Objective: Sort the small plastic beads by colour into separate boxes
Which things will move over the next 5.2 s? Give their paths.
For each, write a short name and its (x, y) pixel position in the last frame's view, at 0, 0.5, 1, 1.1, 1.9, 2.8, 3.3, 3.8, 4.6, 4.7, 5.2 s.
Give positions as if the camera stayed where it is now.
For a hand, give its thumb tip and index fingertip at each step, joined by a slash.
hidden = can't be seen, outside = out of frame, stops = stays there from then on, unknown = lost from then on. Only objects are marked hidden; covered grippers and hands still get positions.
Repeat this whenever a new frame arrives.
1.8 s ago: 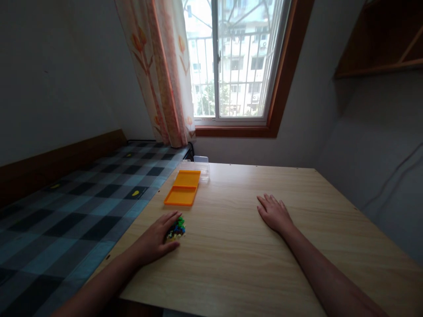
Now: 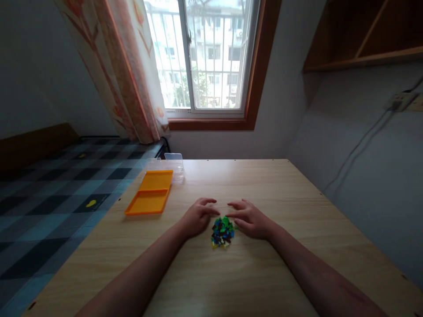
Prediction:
bunch of small green plastic beads: (225, 225) (225, 225) (225, 225) (225, 225) (226, 224) (222, 221) (219, 207) stops
left hand: (210, 213)/(220, 215) (211, 216)/(223, 213) (206, 217)/(217, 222) (206, 218)/(218, 223) (207, 214)/(217, 216) (207, 213)/(217, 213) (211, 215)/(219, 219) (204, 218)/(211, 226) (205, 222)/(218, 227) (204, 220)/(217, 226) (207, 213)/(215, 216)
right hand: (235, 221)/(225, 218) (233, 220)/(224, 213) (232, 224)/(223, 217) (232, 226)/(223, 219) (230, 218)/(223, 210) (225, 223)/(216, 215) (229, 221)/(222, 220) (232, 218)/(227, 224) (226, 230)/(217, 223) (226, 227)/(218, 222) (227, 219)/(220, 216)

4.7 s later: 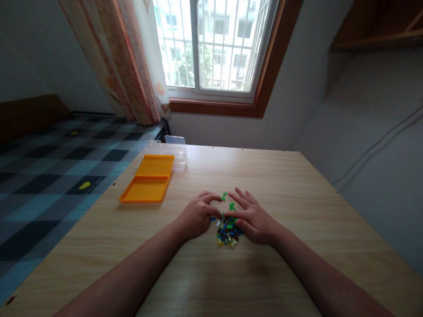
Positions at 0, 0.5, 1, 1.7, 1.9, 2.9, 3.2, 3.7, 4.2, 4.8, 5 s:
left hand: (208, 213)/(222, 220) (211, 205)/(220, 209) (216, 211)/(229, 208) (221, 217)/(227, 210) (223, 220)/(230, 212) (223, 219)/(228, 216) (224, 224)/(232, 217) (224, 221)/(229, 217) (225, 222)/(230, 219) (228, 229)/(238, 218) (228, 228)/(237, 218)
right hand: (233, 223)/(223, 216) (234, 214)/(225, 209) (250, 211)/(239, 214) (249, 211)/(238, 207) (248, 216)/(236, 215) (244, 220)/(233, 216) (248, 217)/(237, 215) (251, 217)/(241, 218) (249, 216)/(240, 215) (252, 223)/(243, 218) (252, 216)/(242, 211)

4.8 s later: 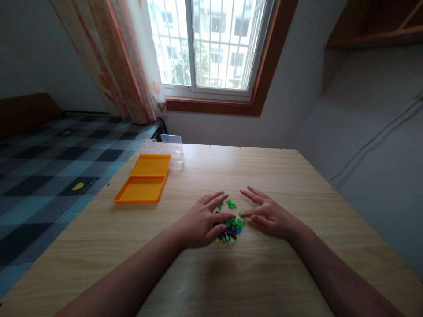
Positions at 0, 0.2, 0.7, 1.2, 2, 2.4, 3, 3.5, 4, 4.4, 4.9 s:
left hand: (225, 228)/(235, 217) (225, 227)/(234, 216) (226, 224)/(233, 215) (227, 229)/(236, 218) (222, 216)/(226, 209) (216, 220)/(228, 218) (214, 222)/(228, 222) (212, 219)/(226, 218) (213, 219)/(227, 217) (213, 220)/(223, 224) (214, 216)/(228, 207)
right hand: (249, 221)/(240, 217) (249, 214)/(239, 209) (247, 212)/(237, 210) (244, 221)/(235, 216) (242, 222)/(233, 217) (241, 228)/(229, 219) (241, 223)/(229, 216) (241, 224)/(230, 217) (241, 220)/(231, 213) (242, 230)/(233, 224) (243, 219)/(233, 216)

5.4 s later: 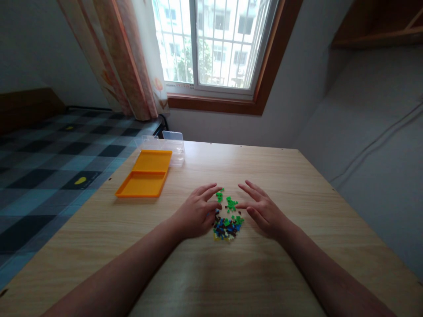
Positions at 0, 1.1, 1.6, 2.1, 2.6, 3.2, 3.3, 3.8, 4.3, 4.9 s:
left hand: (213, 212)/(222, 211) (209, 211)/(218, 211) (213, 222)/(227, 221) (212, 221)/(225, 220) (217, 224)/(234, 216) (220, 217)/(231, 208) (219, 215)/(230, 207) (220, 220)/(231, 214) (222, 219)/(232, 212) (217, 220)/(227, 222)
right hand: (245, 210)/(235, 210) (249, 207)/(238, 208) (247, 215)/(243, 219) (246, 216)/(240, 219) (247, 221)/(241, 224) (247, 221)/(241, 222) (246, 224)/(240, 224) (246, 224)/(242, 226) (244, 226)/(236, 225) (244, 222)/(236, 221)

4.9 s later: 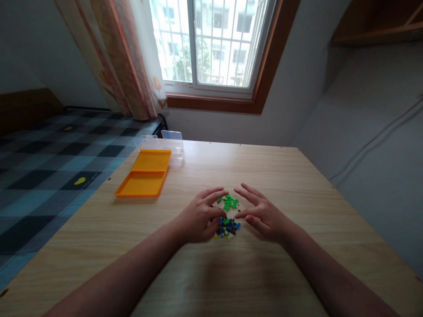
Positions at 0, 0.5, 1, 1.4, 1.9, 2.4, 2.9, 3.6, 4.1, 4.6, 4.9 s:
left hand: (217, 219)/(227, 220) (213, 218)/(225, 216) (213, 222)/(225, 223) (213, 223)/(228, 222) (224, 223)/(231, 221) (223, 215)/(225, 217) (225, 212)/(228, 211) (224, 222)/(232, 218) (226, 223)/(234, 215) (214, 217)/(227, 219) (214, 220)/(228, 221)
right hand: (244, 221)/(235, 219) (238, 230)/(227, 223) (241, 221)/(231, 218) (240, 217)/(230, 213) (242, 218)/(235, 220) (244, 214)/(236, 217) (242, 219)/(235, 221) (240, 217)/(234, 219) (241, 222)/(236, 222) (240, 225)/(231, 225) (239, 226)/(230, 224)

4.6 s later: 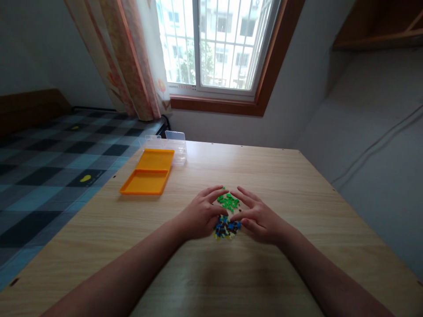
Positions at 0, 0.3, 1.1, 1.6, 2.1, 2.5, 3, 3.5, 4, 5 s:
left hand: (215, 216)/(228, 218) (215, 218)/(228, 220) (213, 218)/(228, 216) (215, 219)/(233, 211) (213, 212)/(221, 215) (212, 213)/(221, 218) (206, 219)/(215, 224) (206, 224)/(217, 229) (208, 228)/(217, 233) (213, 209)/(215, 212)
right hand: (240, 224)/(232, 223) (240, 225)/(231, 222) (239, 220)/(231, 219) (241, 211)/(232, 207) (240, 220)/(234, 222) (235, 226)/(227, 224) (234, 224)/(226, 221) (232, 226)/(223, 220) (236, 215)/(229, 214) (247, 201)/(237, 203)

